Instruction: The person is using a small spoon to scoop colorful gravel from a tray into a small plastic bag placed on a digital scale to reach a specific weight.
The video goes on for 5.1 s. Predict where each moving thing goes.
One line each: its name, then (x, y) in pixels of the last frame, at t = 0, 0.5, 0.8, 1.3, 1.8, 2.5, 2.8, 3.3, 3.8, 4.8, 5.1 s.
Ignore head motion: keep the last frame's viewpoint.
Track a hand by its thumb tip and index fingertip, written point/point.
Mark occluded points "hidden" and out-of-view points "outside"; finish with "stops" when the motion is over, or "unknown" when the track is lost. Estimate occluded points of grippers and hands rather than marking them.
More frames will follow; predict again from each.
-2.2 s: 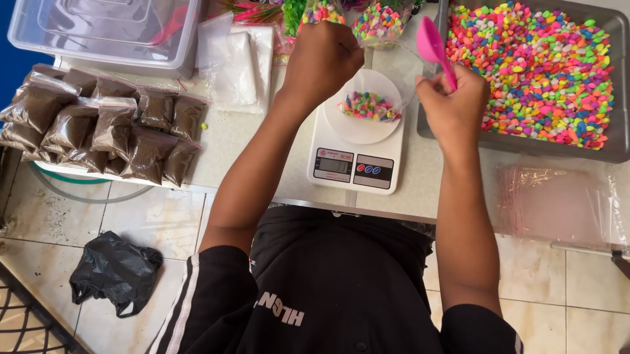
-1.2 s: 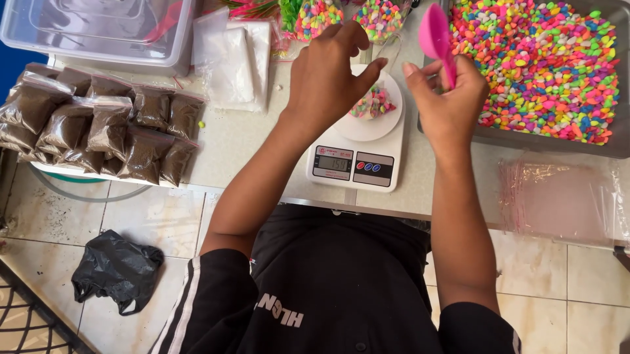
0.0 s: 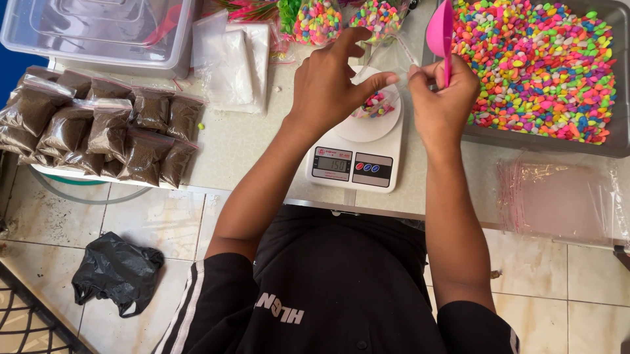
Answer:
pink plastic spoon: (443, 37) (435, 66) (412, 89) (413, 83) (478, 70) (533, 113) (545, 112) (578, 107) (524, 105) (603, 42) (573, 52)
clear plastic bag of colorful gravel: (376, 99) (369, 93) (359, 99) (368, 101) (368, 102) (368, 98) (368, 97) (367, 100) (362, 97) stops
left hand: (398, 79)/(365, 38) (349, 51)/(354, 34) (366, 43)/(371, 28) (380, 60)/(365, 19) (357, 76)/(348, 64) (370, 111)/(349, 86) (372, 120)/(352, 73) (373, 94)/(360, 58) (316, 75)/(304, 79) (285, 98)/(279, 105) (285, 97)/(280, 106)
right hand: (415, 67)/(430, 89) (435, 87)/(443, 105) (407, 104)/(423, 122) (405, 103)/(425, 123) (467, 91)/(453, 107) (550, 113)/(556, 113) (561, 109)/(569, 110) (611, 100)/(611, 104) (555, 104)/(548, 98) (628, 32)/(618, 43) (601, 46)/(595, 43)

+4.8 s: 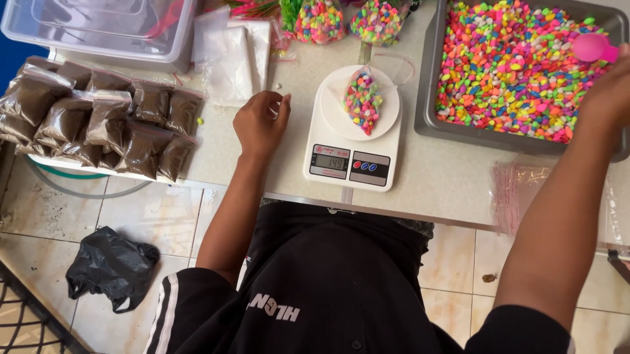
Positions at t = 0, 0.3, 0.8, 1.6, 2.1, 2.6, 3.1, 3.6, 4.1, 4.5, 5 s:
pink plastic spoon: (602, 50) (573, 60) (552, 71) (531, 82) (529, 80) (532, 91) (500, 75) (424, 70) (411, 74) (406, 67) (439, 62)
right hand: (627, 41)/(617, 52) (601, 55)/(594, 51) (572, 62)/(564, 67) (550, 73)/(543, 97) (529, 85)/(540, 78) (537, 95)/(544, 92) (516, 85)/(518, 73) (438, 72)/(438, 64) (419, 74)/(425, 66) (409, 77)/(416, 57) (467, 76)/(459, 62)

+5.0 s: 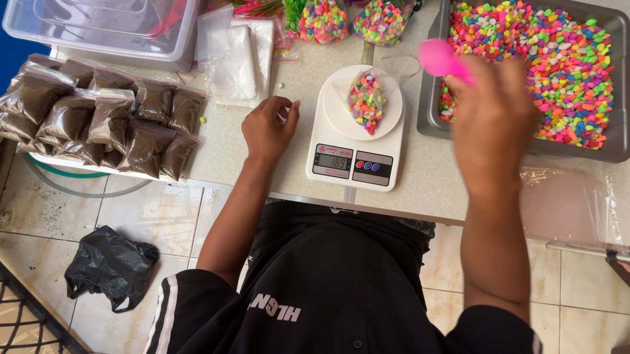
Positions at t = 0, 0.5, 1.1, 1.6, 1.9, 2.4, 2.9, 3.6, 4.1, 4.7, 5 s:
pink plastic spoon: (445, 62) (544, 116) (525, 109) (513, 107) (513, 104) (506, 109) (504, 103) (500, 98) (499, 95) (502, 88) (502, 87)
right hand: (473, 76)/(465, 62) (557, 119)/(566, 113) (532, 108)/(538, 107) (521, 116)/(529, 104) (516, 107)/(529, 104) (504, 106)/(517, 122) (518, 100)/(511, 114) (498, 99)/(508, 98) (498, 94)/(502, 101) (503, 91)/(508, 93) (506, 91)/(511, 92)

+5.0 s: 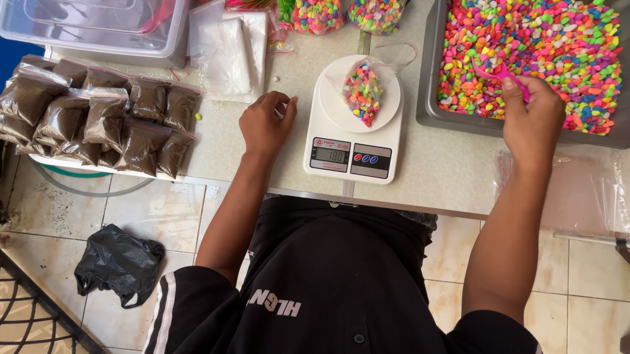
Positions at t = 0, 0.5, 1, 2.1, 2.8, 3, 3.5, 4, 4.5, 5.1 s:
pink plastic spoon: (502, 75) (489, 72) (428, 57) (419, 71) (435, 71) (431, 70) (426, 68) (415, 81) (405, 82) (403, 70)
left hand: (294, 100)/(287, 107) (293, 100)/(286, 107) (293, 100)/(286, 107) (307, 89)/(298, 82) (356, 80)/(352, 77) (356, 83)/(355, 83) (351, 88)/(354, 92) (353, 90)/(356, 92) (353, 89)/(355, 91) (361, 93)/(355, 82)
right hand: (507, 79)/(512, 79) (495, 80)/(500, 76) (444, 66)/(446, 57) (433, 80)/(432, 70) (449, 80)/(449, 72) (446, 79)/(447, 68) (441, 75)/(439, 70) (428, 83)/(429, 83) (419, 69)/(429, 92) (427, 57)/(452, 95)

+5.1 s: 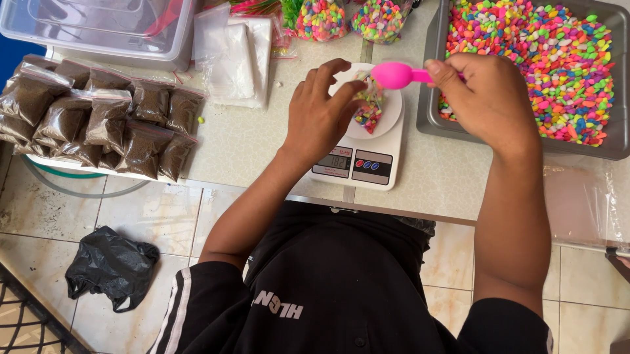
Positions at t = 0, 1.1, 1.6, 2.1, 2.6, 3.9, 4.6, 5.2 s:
pink plastic spoon: (408, 76) (539, 70) (539, 73) (525, 81) (513, 90) (514, 36) (520, 69) (512, 73)
left hand: (365, 97)/(360, 86) (265, 87)/(251, 113) (264, 86)/(252, 113) (267, 88)/(253, 114) stops
right hand: (431, 63)/(455, 101) (554, 76)/(554, 73) (545, 79)/(543, 74) (526, 89)/(529, 82) (505, 100)/(511, 94) (516, 25)/(514, 26) (519, 53)/(518, 59) (510, 55)/(523, 56)

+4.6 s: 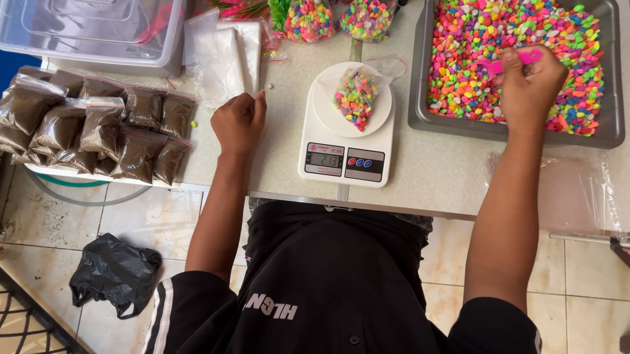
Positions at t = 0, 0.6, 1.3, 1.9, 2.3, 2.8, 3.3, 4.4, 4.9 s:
pink plastic spoon: (507, 63) (500, 68) (496, 72) (498, 74) (512, 70) (474, 72) (428, 61) (414, 67) (397, 73)
left hand: (259, 94)/(246, 120) (260, 93)/(247, 119) (261, 94)/(248, 119) (260, 96)/(248, 119) (261, 95)/(248, 118) (262, 94)/(250, 118) (338, 92)/(333, 75) (350, 93)/(348, 96) (348, 93)/(347, 96)
right hand: (505, 47)/(505, 54) (497, 50)/(510, 51) (490, 56)/(499, 59) (496, 58)/(505, 60) (516, 55)/(526, 58) (502, 53)/(509, 60) (454, 34)/(462, 40) (438, 39)/(445, 45) (409, 54)/(418, 60)

